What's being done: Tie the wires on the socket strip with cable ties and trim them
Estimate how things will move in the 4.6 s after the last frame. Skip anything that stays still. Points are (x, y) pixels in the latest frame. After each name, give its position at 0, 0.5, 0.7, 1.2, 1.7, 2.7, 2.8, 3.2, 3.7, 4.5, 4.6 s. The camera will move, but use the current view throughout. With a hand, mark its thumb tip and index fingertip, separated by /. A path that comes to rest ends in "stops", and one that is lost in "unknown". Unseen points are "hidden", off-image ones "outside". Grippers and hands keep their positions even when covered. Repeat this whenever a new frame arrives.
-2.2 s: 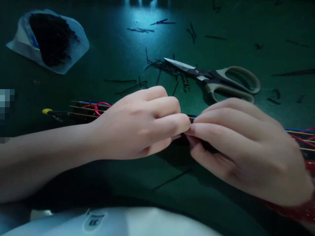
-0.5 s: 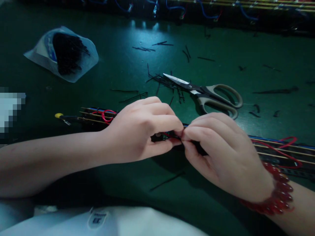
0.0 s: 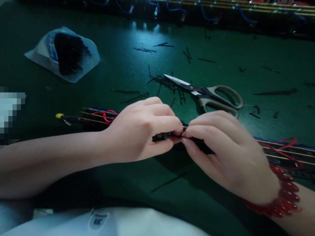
long black wired socket strip: (199, 141) (193, 136) (193, 137) (197, 142) (197, 142) (219, 155) (219, 154) (213, 148) (206, 140) (218, 150) (216, 149)
left hand: (176, 134)/(177, 134) (172, 132)/(175, 136) (172, 134)/(173, 136) (171, 133)/(172, 138) (171, 144)/(179, 145) (172, 153)/(171, 155) (171, 151)/(169, 154) (170, 170)/(163, 169) (163, 169)/(160, 169) (171, 147)/(172, 149) (171, 147)/(171, 149)
right hand: (181, 137)/(183, 137) (191, 135)/(193, 139) (192, 132)/(192, 137) (182, 138)/(179, 139) (178, 136)/(180, 141) (178, 137)/(176, 138) (192, 134)/(192, 137) unknown

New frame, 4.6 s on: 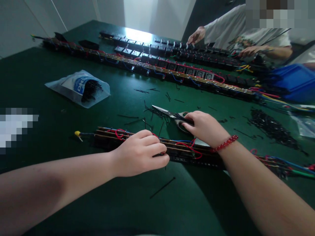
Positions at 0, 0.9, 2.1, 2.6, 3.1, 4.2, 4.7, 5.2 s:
grey-handled scissors: (177, 119) hidden (205, 155) (200, 151) (192, 135) hidden (192, 143) (189, 141)
long black wired socket strip: (190, 152) (185, 148) (182, 149) (181, 148) (178, 143) stops
left hand: (164, 155)/(164, 156) (162, 160)/(153, 166) (162, 159)/(151, 168) (163, 159)/(151, 167) (152, 128)/(144, 137) (150, 130)/(146, 136) stops

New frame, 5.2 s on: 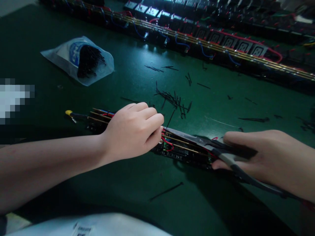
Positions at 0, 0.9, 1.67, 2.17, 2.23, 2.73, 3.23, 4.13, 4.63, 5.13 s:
grey-handled scissors: (219, 149) (221, 150) (218, 153) (216, 155) (216, 155) (215, 154) (230, 131) (220, 111) stops
long black wired socket strip: (197, 151) (197, 151) (207, 161) (206, 163) (206, 163) (206, 163) (206, 163) (213, 162) (200, 153) (200, 152)
left hand: (159, 123)/(151, 131) (159, 124)/(153, 131) (169, 146)/(151, 143) (160, 129)/(159, 132) (160, 128)/(159, 132) (162, 128)/(160, 133) (162, 116)/(151, 126) (171, 149)/(168, 137) (173, 148)/(166, 131) (172, 151)/(162, 132)

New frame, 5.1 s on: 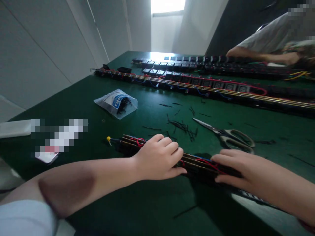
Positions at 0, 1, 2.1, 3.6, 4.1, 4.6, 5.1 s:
long black wired socket strip: (212, 170) (222, 181) (220, 182) (216, 179) stops
small bunch of black cable ties: (153, 129) (153, 129) (161, 133) (175, 138) (178, 140) (179, 144) (181, 148)
left hand: (188, 169)/(178, 153) (159, 133)/(156, 125) (156, 138)/(155, 129) (163, 138)/(160, 142) (171, 145)/(169, 148) (171, 146)/(170, 144) (171, 148)/(169, 152)
right hand: (211, 173)/(209, 167) (204, 182)/(199, 169) (204, 182)/(199, 169) (201, 183)/(199, 170) (202, 184)/(200, 170) (202, 183)/(200, 170) (206, 179)/(201, 166)

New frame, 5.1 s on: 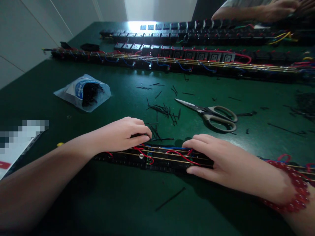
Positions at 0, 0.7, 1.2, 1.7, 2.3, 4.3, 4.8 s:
grey-handled scissors: (208, 114) (217, 117) (185, 134) (170, 117) (130, 90) (203, 89) (253, 117)
long black wired socket strip: (197, 162) (195, 166) (191, 166) (188, 166) (183, 165) (198, 171) (196, 169)
left hand: (149, 136)/(150, 140) (148, 149)/(151, 144) (147, 150)/(150, 145) (148, 150)/(151, 145) (147, 155)/(151, 144) (147, 156)/(151, 144) (147, 151)/(151, 148)
right hand: (186, 163)/(183, 149) (223, 122)/(221, 114) (196, 138)/(193, 129) (173, 128)/(174, 119) (123, 99)/(129, 93) (196, 100)/(201, 95) (251, 128)/(251, 120)

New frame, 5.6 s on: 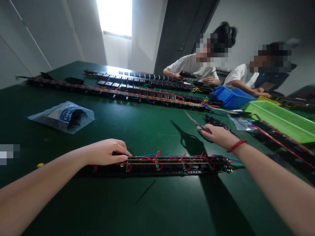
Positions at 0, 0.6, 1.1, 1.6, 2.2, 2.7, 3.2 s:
grey-handled scissors: (200, 128) (165, 129) (135, 117) stops
long black wired socket strip: (158, 166) (163, 165) (158, 161) (167, 167) (160, 168) (159, 167) (159, 164)
small bunch of black cable ties: hidden hidden hidden hidden (136, 156) (133, 144) (127, 139)
left hand: (127, 157)/(131, 158) (128, 157)/(132, 155) (129, 157)/(131, 156) (126, 147)/(130, 150) (126, 156)/(124, 151) (124, 146)/(121, 147) (147, 189)/(138, 191)
right hand: (198, 138)/(199, 134) (169, 135)/(168, 130) (142, 135)/(143, 128) (151, 172)/(159, 168) (151, 170)/(159, 167) (150, 170)/(158, 165) (153, 165)/(155, 159)

